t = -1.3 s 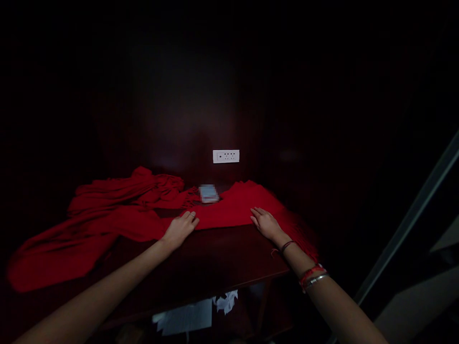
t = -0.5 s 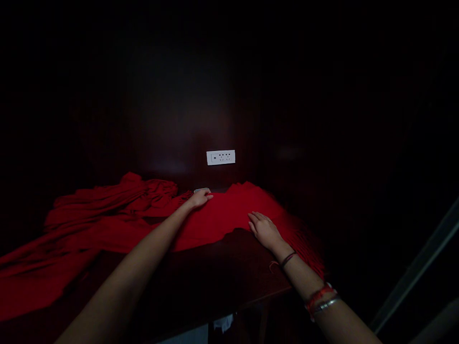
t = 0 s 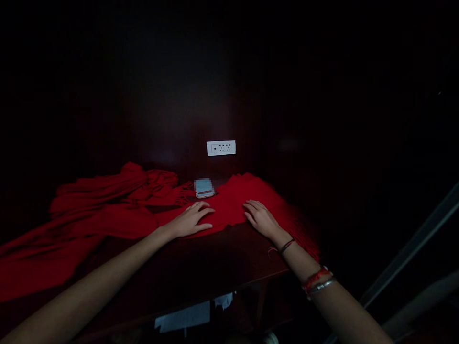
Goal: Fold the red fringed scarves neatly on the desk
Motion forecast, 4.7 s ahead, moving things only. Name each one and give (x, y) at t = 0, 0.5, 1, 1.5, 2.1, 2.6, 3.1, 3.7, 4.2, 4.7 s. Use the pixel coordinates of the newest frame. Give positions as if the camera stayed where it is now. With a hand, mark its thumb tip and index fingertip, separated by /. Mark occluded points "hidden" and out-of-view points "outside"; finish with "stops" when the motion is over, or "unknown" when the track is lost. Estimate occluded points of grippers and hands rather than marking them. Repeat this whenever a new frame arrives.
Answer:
long red fringed scarf: (219, 212) (188, 220) (184, 219) (182, 220) (188, 222) (190, 222) (188, 223) (186, 223) (199, 221) (192, 224)
left hand: (210, 224)/(214, 211) (137, 234)/(146, 214) (130, 222)/(138, 214) (116, 227)/(121, 227) (147, 222)/(153, 223) (145, 232)/(155, 230) unknown
right hand: (246, 215)/(242, 206) (220, 227)/(212, 223) (223, 224)/(217, 222) (226, 222)/(222, 223) (226, 219)/(224, 220) (225, 221)/(225, 223) (225, 221)/(226, 223) (228, 229)/(226, 231) (227, 231)/(223, 235) (228, 230)/(225, 235)

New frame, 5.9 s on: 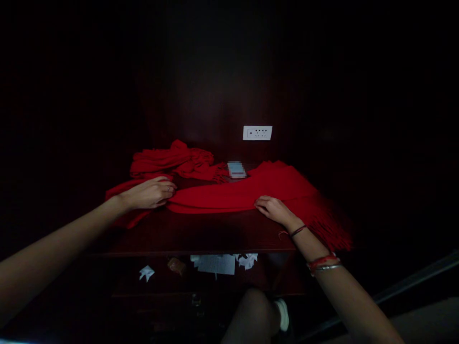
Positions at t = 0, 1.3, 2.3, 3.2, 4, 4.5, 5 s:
long red fringed scarf: (222, 198) (228, 198) (233, 196) (221, 198) stops
left hand: (170, 200)/(174, 201) (199, 213)/(202, 215) (229, 213)/(237, 206) (220, 183)/(219, 185) (216, 194)/(219, 193) (212, 180)/(215, 181) (215, 191)/(219, 188)
right hand: (258, 206)/(255, 208) (259, 209)/(257, 210) (252, 213)/(245, 204) unknown

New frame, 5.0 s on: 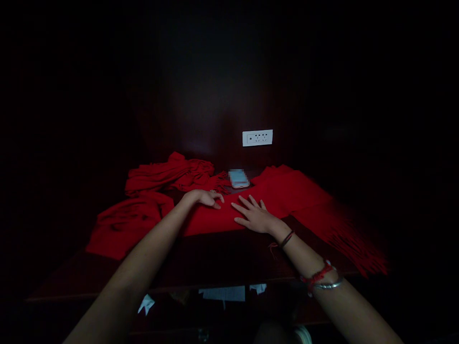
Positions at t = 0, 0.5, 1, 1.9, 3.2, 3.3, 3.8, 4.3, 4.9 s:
long red fringed scarf: (224, 215) (226, 210) (226, 211) (225, 192) (223, 212) (223, 213) (239, 210) (236, 213) (232, 213)
left hand: (217, 206)/(221, 201) (228, 193)/(227, 193) (216, 222)/(221, 214) (195, 195)/(201, 192) unknown
right hand: (234, 221)/(233, 206) (235, 228)/(232, 216) (239, 228)/(232, 217) (261, 181)/(253, 182) (260, 221)/(259, 223) (260, 222)/(259, 223) (257, 230)/(249, 218) (248, 224)/(244, 218) (248, 220)/(244, 220)

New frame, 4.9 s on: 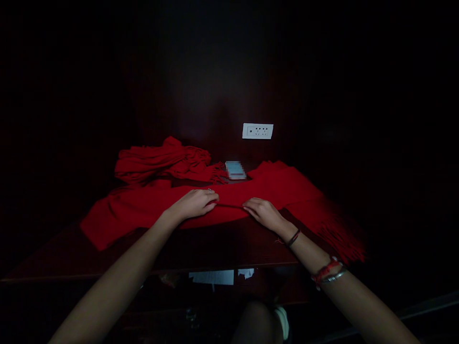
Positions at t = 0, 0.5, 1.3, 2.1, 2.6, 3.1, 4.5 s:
long red fringed scarf: (229, 202) (231, 203) (230, 203) (225, 201) (220, 203) (219, 202) (231, 200)
left hand: (214, 204)/(215, 205) (221, 219)/(215, 220) (225, 221)/(222, 199) unknown
right hand: (245, 209)/(241, 209) (247, 217)/(242, 218) (248, 224)/(238, 213) (238, 207)/(240, 196) (223, 196)/(227, 188) (222, 217)/(225, 201) (248, 213)/(242, 209)

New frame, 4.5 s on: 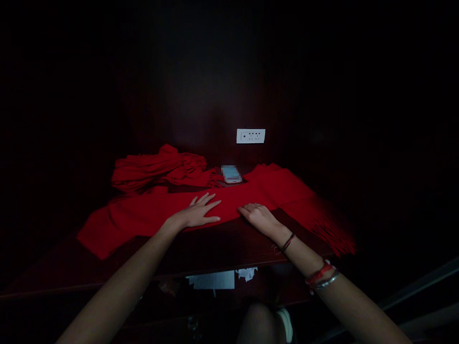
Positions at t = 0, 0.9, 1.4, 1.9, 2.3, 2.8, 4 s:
left hand: (219, 221)/(220, 203) (226, 215)/(226, 216) (230, 213)/(232, 214) (232, 214)/(230, 213) (228, 217)/(226, 216) (214, 217)/(212, 218) (220, 208)/(215, 210)
right hand: (245, 215)/(239, 212) (248, 211)/(249, 213) (248, 209)/(248, 211) (244, 212)/(245, 213) (252, 211)/(250, 212) (255, 210)/(251, 209) (244, 212)/(243, 211)

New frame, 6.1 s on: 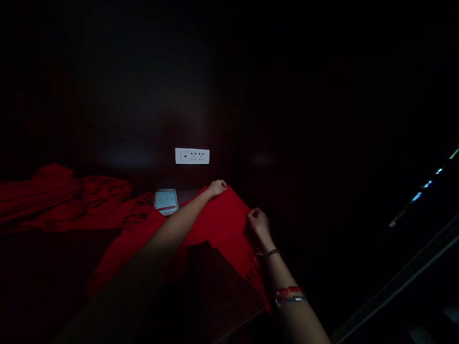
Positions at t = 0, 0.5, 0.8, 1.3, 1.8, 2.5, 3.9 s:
long red fringed scarf: (219, 220) (181, 229) (164, 246) (122, 238) (114, 239) (118, 263) (152, 249)
left hand: (226, 189)/(227, 187) (150, 238)/(148, 217) (115, 275)/(119, 238) (24, 244)/(37, 209) outside outside (133, 289)/(152, 261)
right hand: (250, 215)/(249, 216) (224, 218)/(224, 213) (161, 248)/(163, 222) (185, 216)/(179, 203) (191, 232)/(184, 227) (148, 264)/(146, 250) (205, 245)/(196, 237)

